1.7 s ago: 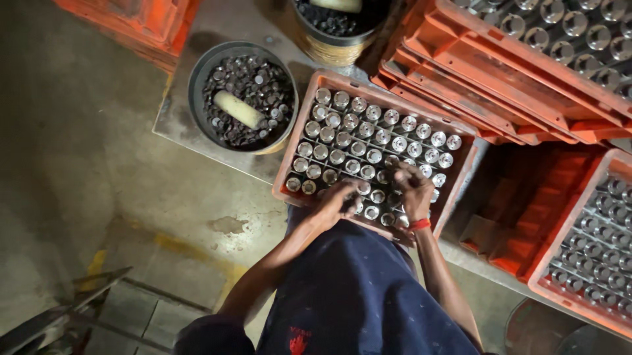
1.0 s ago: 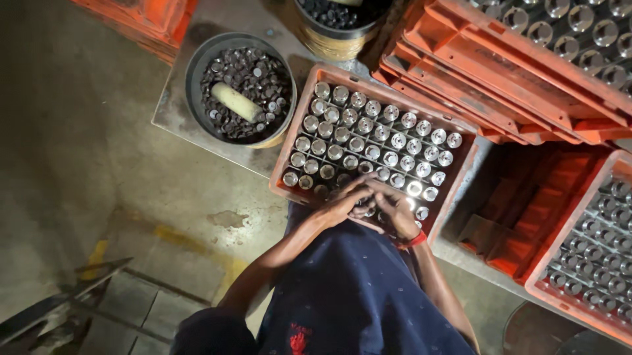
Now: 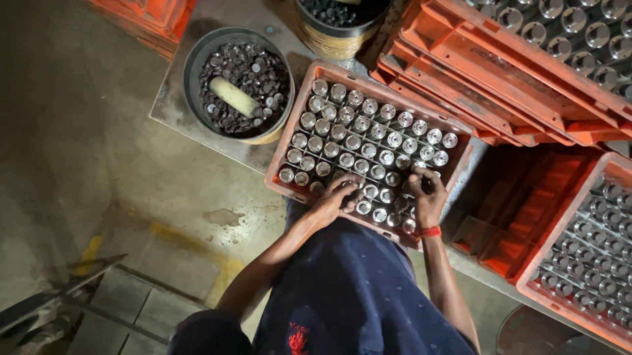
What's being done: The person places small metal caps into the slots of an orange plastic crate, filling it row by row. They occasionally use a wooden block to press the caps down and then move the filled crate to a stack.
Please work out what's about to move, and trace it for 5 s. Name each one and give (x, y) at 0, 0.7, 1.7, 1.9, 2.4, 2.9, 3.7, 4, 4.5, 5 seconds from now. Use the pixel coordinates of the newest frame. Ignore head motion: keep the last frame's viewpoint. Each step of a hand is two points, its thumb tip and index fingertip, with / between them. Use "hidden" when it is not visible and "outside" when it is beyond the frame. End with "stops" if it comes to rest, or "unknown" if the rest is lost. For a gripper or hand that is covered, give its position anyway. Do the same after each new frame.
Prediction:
handful of small dark metal caps: (349, 198) (360, 191) (351, 185) (355, 187) (363, 198) (358, 188) (314, 167) (305, 166) (315, 162) hidden
left hand: (355, 187)/(360, 183) (369, 183)/(376, 174) (333, 157)/(370, 160) (336, 156)/(375, 162) (352, 165)/(386, 177) (342, 153)/(383, 160) (284, 146)/(328, 140) (276, 145)/(320, 140) (287, 144)/(326, 136) (312, 151)/(325, 140)
right hand: (412, 176)/(418, 170) (392, 175)/(393, 164) (421, 166)/(422, 165) (421, 163)/(425, 161) (416, 192)/(422, 187) (441, 167)/(448, 167) (382, 141)/(383, 135) (366, 120)/(364, 114) (358, 114)/(357, 107) (378, 133)/(385, 131)

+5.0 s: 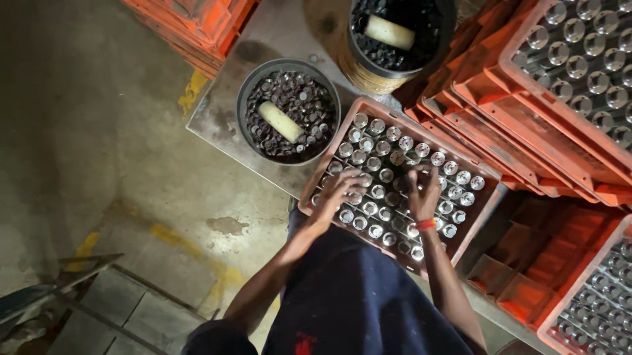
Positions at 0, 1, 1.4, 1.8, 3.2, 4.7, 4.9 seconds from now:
handful of small dark metal caps: hidden hidden hidden (295, 83) (359, 221) (367, 215) (367, 218)
left hand: (347, 181)/(357, 171) (315, 98)/(310, 88) (318, 83)/(315, 78) (302, 55)/(299, 55) (366, 200)/(369, 208) (375, 196)/(378, 201) (375, 199)/(376, 205)
right hand: (408, 169)/(414, 167) (424, 209)/(426, 205) (429, 215)/(431, 209) (429, 226)/(429, 218) (411, 171)/(415, 168) (426, 185)/(431, 176) (426, 194)/(428, 170)

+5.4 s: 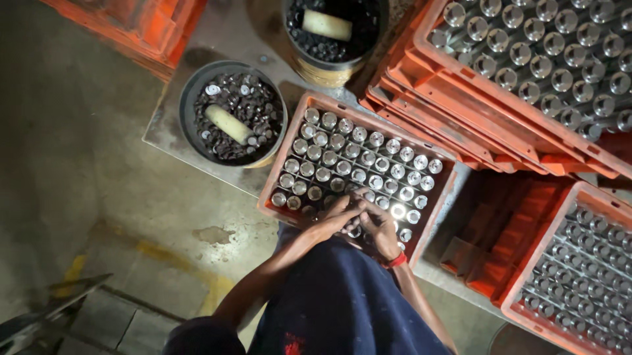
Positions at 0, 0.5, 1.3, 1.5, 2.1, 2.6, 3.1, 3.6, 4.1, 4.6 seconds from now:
handful of small dark metal caps: (352, 217) (337, 208) (359, 229) (353, 217) (344, 215) (350, 218) (349, 214) (331, 210) (311, 201) (325, 202)
left hand: (362, 205)/(364, 196) (340, 188)/(350, 195) (370, 219)/(370, 213) (364, 215)/(363, 215) (351, 200)/(360, 202) (356, 202)/(363, 203) (357, 199)/(359, 201) (337, 197)/(340, 198) (311, 185)/(317, 186) (331, 190)/(336, 186)
right hand: (363, 213)/(360, 200) (396, 168)/(401, 167) (371, 227)/(373, 217) (375, 218)/(380, 213) (411, 173)/(419, 172) (389, 209)/(393, 205) (432, 169)/(440, 169) (352, 200)/(351, 192) (346, 117)/(352, 113) (331, 193)/(327, 183)

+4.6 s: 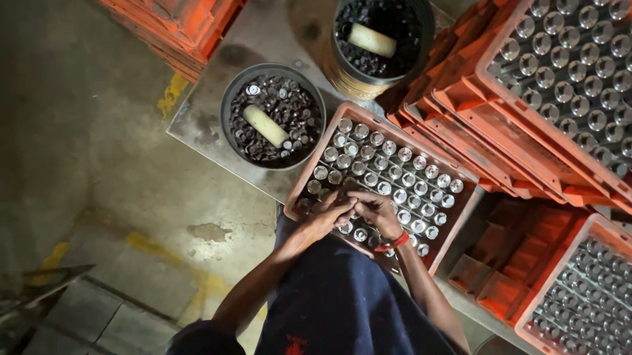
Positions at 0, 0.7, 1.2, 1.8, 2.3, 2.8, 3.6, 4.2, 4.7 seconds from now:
handful of small dark metal caps: (344, 212) (339, 207) (347, 204) (354, 206) (350, 210) (358, 213) (344, 217) (363, 208) (358, 212)
left hand: (352, 200)/(355, 196) (339, 187)/(347, 185) (343, 187)/(361, 188) (357, 196)/(364, 188) (351, 195)/(357, 194) (357, 193)/(362, 197) (351, 195)/(353, 201) (370, 211)/(374, 200) (370, 208)/(370, 207)
right hand: (352, 203)/(347, 193) (396, 145)/(399, 144) (405, 166)/(409, 162) (386, 184)/(384, 178) (418, 161)/(422, 159) (390, 194)/(393, 187) (437, 185)/(443, 184) (396, 209)/(390, 202) (438, 180)/(443, 176)

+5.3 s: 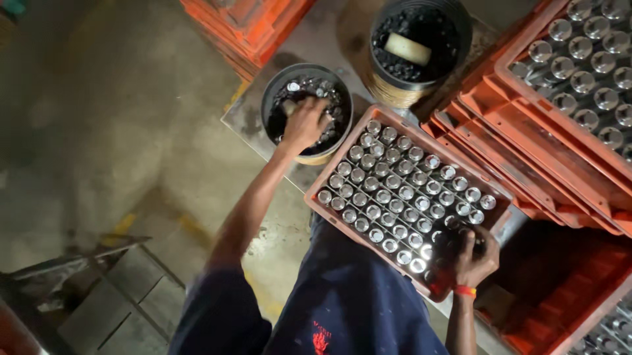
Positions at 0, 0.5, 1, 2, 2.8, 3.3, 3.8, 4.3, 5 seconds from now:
cream cylindrical pressing block: (294, 111) (294, 111) (294, 111) (294, 111) (298, 121) (340, 160) (434, 283) (490, 316) (464, 286)
left hand: (330, 114)/(327, 101) (314, 81)/(322, 89) (388, 173)/(390, 182) (379, 207)/(382, 215) (296, 136)/(308, 119) (344, 188)/(349, 158) (410, 280)/(414, 258) (323, 173)/(303, 160) (314, 166)/(311, 166)
right hand: (472, 232)/(476, 228) (457, 255)/(461, 250) (429, 236)/(433, 227) (501, 194)/(512, 205) (476, 250)/(484, 253) (379, 236)/(392, 218) (435, 286)/(473, 279) (470, 309)/(512, 317) (453, 280)/(470, 276)

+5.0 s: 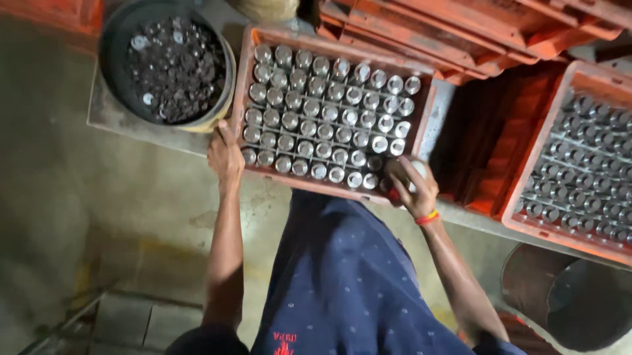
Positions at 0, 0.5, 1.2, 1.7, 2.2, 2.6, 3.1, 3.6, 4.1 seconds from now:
cream cylindrical pressing block: (410, 172) (423, 150) (442, 113) (454, 84) (453, 61) (392, 69) (404, 95) (409, 116) (409, 141)
left hand: (223, 122)/(223, 125) (225, 122)/(224, 125) (227, 122)/(229, 128) (230, 121)/(233, 128) (232, 123)/(234, 130) (233, 122)/(236, 128) (233, 121)/(237, 128) (231, 121)/(235, 126) (219, 125)/(228, 127)
right hand: (403, 171)/(415, 160) (411, 151)/(421, 133) (429, 115)/(442, 106) (443, 87)/(451, 77) (444, 62)/(462, 45) (394, 65)/(402, 42) (412, 88)/(430, 65) (403, 115)/(419, 94) (403, 143)/(414, 132)

